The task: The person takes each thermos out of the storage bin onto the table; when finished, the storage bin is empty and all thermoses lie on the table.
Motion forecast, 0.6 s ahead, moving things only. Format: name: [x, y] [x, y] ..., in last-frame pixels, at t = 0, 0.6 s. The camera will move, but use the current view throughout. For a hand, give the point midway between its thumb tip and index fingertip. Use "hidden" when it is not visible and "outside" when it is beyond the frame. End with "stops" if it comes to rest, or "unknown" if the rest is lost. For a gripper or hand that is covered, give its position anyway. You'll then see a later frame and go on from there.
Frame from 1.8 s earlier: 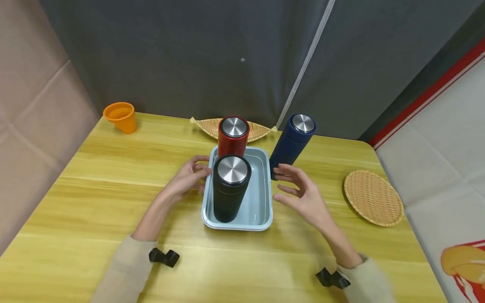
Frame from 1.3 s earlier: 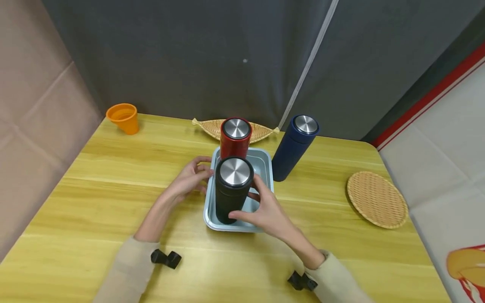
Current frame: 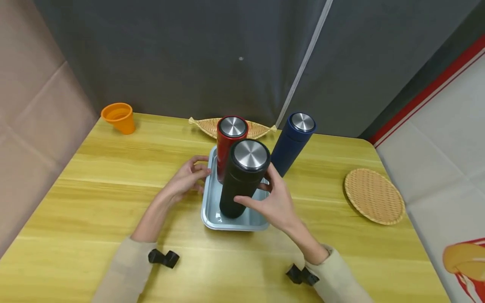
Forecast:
black thermos: [242, 179] [285, 151]
right hand: [243, 179] [286, 151]

